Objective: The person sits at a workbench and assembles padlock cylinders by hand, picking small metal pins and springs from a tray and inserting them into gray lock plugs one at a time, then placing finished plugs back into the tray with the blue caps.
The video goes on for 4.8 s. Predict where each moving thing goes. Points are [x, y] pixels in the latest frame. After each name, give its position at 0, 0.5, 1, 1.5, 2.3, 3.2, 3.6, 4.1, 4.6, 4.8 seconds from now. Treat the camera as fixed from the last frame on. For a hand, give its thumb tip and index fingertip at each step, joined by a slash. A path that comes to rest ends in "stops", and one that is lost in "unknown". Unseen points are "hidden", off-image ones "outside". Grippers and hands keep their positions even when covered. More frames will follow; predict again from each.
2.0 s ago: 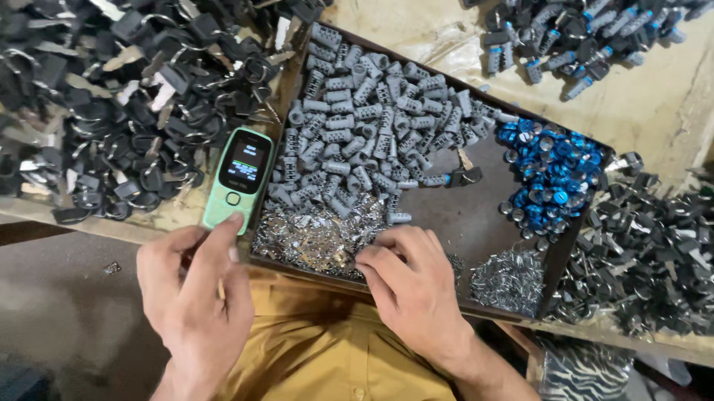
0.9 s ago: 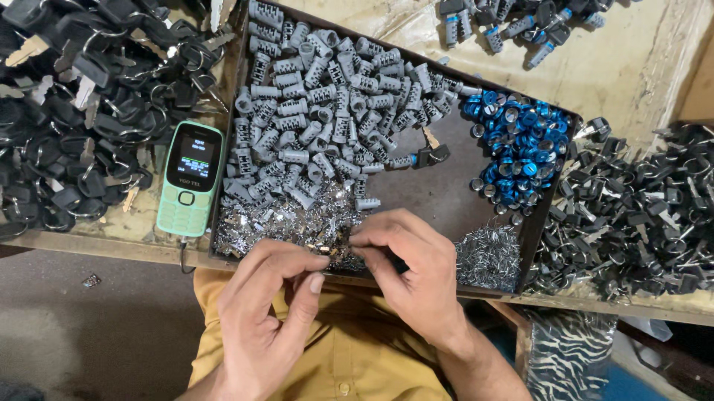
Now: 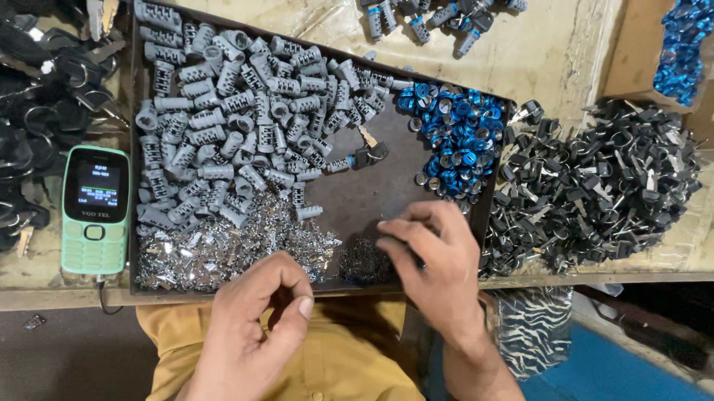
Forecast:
gray lock plug: hidden hidden hidden hidden hidden hidden hidden hidden [286, 226] [309, 293]
left hand: [305, 304]/[295, 302] [310, 297]/[297, 299] [319, 296]/[310, 300] [305, 302]/[296, 307] [347, 291]/[342, 294] [354, 302]/[352, 311] [348, 306]/[342, 313] [293, 293]/[286, 303] [249, 291]/[240, 301] [284, 297]/[278, 306]
right hand: [384, 246]/[389, 230] [384, 217]/[383, 209] [330, 297]/[334, 285] [321, 304]/[322, 292] [453, 260]/[453, 248] [366, 309]/[380, 306] [353, 314]/[367, 309] [350, 233]/[360, 218] [294, 234]/[291, 214] [318, 297]/[299, 272]

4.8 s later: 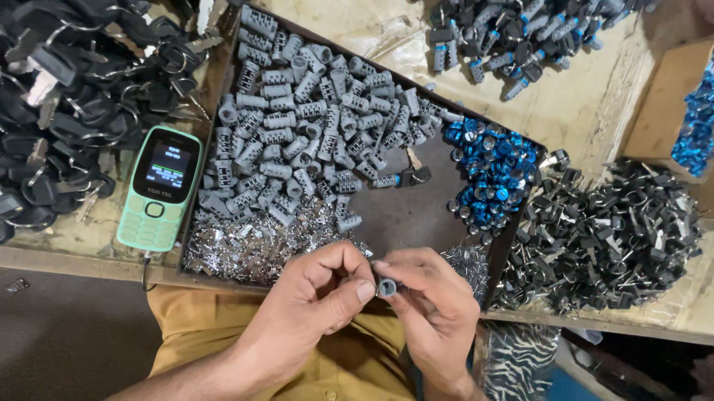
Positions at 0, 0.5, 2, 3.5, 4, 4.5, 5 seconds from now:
gray lock plug: [386, 287] [406, 309] [398, 302] [416, 296] [386, 285] [355, 273] [372, 296]
black keys on a ring with a blue-capped plug: [415, 175] [415, 175] [415, 175] [415, 175] [415, 175] [417, 178] [405, 298]
blue metal cap: hidden hidden hidden [415, 294] [391, 285] [366, 274] [382, 297]
left hand: [370, 288]/[362, 295] [391, 304]/[379, 310] [386, 304]/[388, 296] [406, 308]/[401, 300] [404, 308]/[409, 274] [358, 277]/[363, 267] [380, 297]/[386, 278]
right hand: [390, 293]/[383, 268] [416, 308]/[404, 285] [398, 310]/[404, 285] [416, 304]/[417, 278] [374, 321]/[401, 288] [435, 185]/[446, 170] [418, 306]/[419, 284]

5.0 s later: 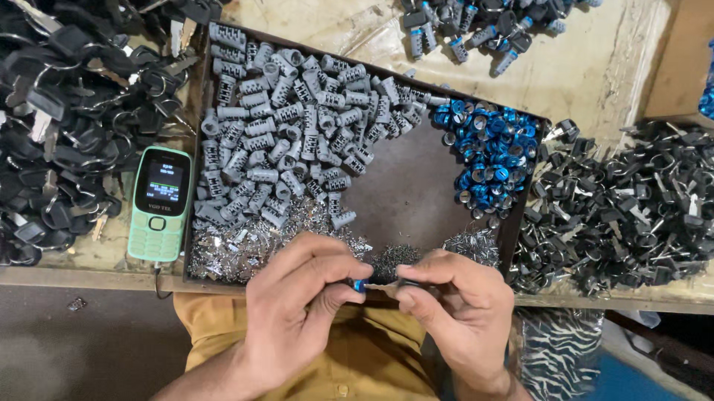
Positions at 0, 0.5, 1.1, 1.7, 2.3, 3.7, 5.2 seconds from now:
gray lock plug: [349, 285] [362, 286] [375, 307] [358, 301] hidden hidden hidden
black keys on a ring with a blue-capped plug: [411, 290] [397, 284] [433, 295] [397, 305] hidden hidden hidden
blue metal cap: [359, 285] [374, 286] [383, 309] [371, 304] hidden hidden hidden
left hand: [359, 286]/[361, 266] [369, 294]/[374, 272] [366, 298]/[381, 301] [369, 309]/[369, 290] [243, 275]/[222, 246] [251, 299]/[251, 284] [286, 300]/[282, 289]
right hand: [406, 294]/[404, 271] [393, 293]/[383, 257] [362, 326]/[384, 288] [397, 316]/[381, 274] [480, 219]/[490, 142] [320, 265]/[298, 253] [328, 266]/[321, 258]

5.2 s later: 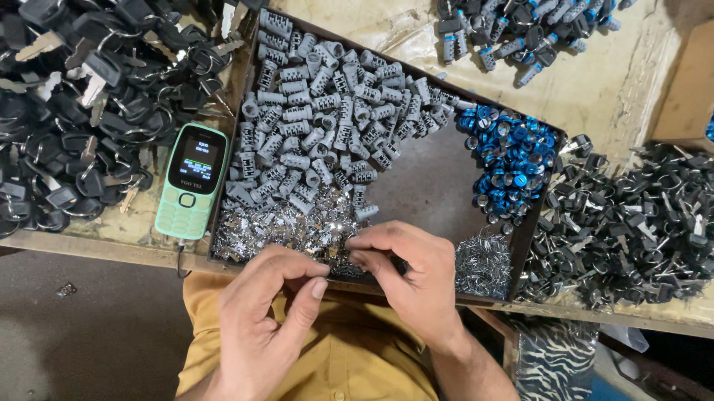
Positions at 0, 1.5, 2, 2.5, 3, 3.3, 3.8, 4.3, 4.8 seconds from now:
left hand: [321, 282]/[318, 270] [373, 311]/[375, 307] [374, 286]/[367, 289] [408, 284]/[402, 288] [414, 284]/[414, 289] [409, 285]/[404, 290] [408, 280]/[404, 281] [412, 292]/[408, 294] [435, 279]/[436, 287]
right hand: [361, 253]/[356, 243] [391, 313]/[407, 309] [455, 236]/[458, 225] [450, 276]/[452, 267] [431, 286]/[438, 278] [426, 285]/[428, 275] [492, 268]/[499, 248] [528, 280]/[533, 274] [446, 289]/[461, 284]

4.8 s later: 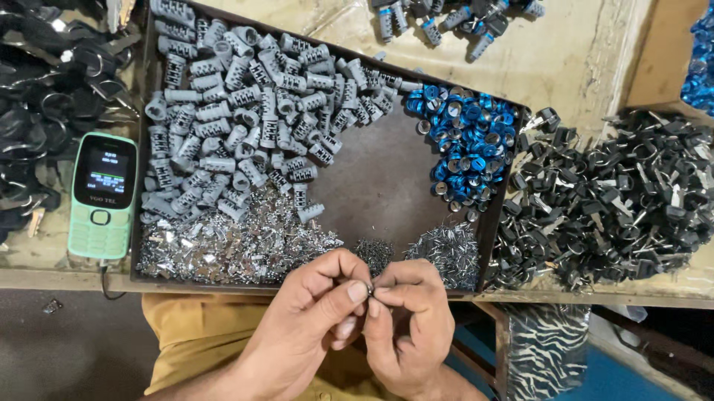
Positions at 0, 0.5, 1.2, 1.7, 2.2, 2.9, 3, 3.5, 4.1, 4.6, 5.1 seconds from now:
gray lock plug: [311, 212] [311, 212] [311, 212] [311, 212] [302, 204] [301, 204] [311, 211] [351, 280] [349, 285] [344, 281] hidden
left hand: [361, 284]/[364, 293] [355, 293]/[357, 298] [350, 290]/[343, 294] [273, 252]/[270, 258] [287, 264]/[280, 267] [275, 266]/[268, 269] [279, 268]/[273, 271] [319, 280]/[310, 285] [324, 292]/[306, 287] [314, 284]/[320, 270] [292, 247]/[287, 244]
right hand: [373, 295]/[386, 288] [369, 299]/[382, 295] [360, 298]/[373, 290] [330, 206]/[327, 187] [306, 208]/[291, 193] [305, 212]/[289, 193] [315, 218]/[302, 198] [348, 282]/[337, 261] [346, 280]/[337, 262] [341, 282]/[343, 260] [414, 121]/[416, 108]

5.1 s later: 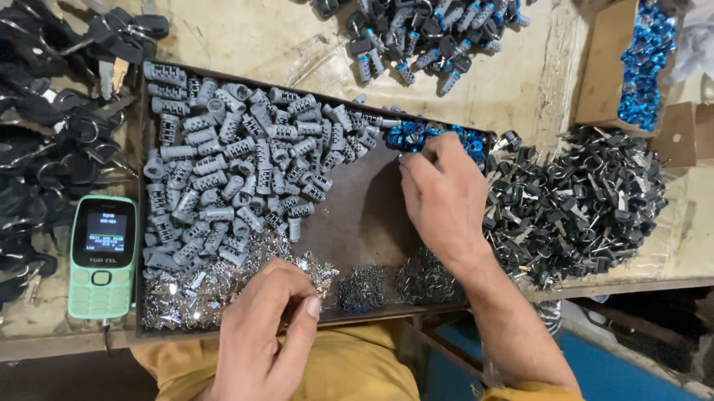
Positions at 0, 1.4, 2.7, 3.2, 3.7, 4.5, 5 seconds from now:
gray lock plug: hidden [337, 305] [348, 308] [365, 318] [333, 309] [365, 340] [353, 341]
blue metal cap: hidden [341, 308] [374, 313] [381, 322] [355, 315] [378, 344] [365, 347]
black-headed keys on a ring: hidden hidden [396, 325] [398, 316] [398, 318] [402, 331] [398, 342]
left hand: [311, 300]/[305, 298] [342, 320]/[330, 264] [366, 311]/[379, 296] [367, 337]/[381, 308] [356, 315]/[361, 302] [364, 333]/[372, 342] [354, 336]/[364, 341]
right hand: [403, 169]/[405, 160] [349, 376]/[349, 309] [401, 331]/[401, 313] [389, 329]/[390, 278] [393, 329]/[383, 302] [344, 376]/[379, 329] [339, 379]/[368, 329]

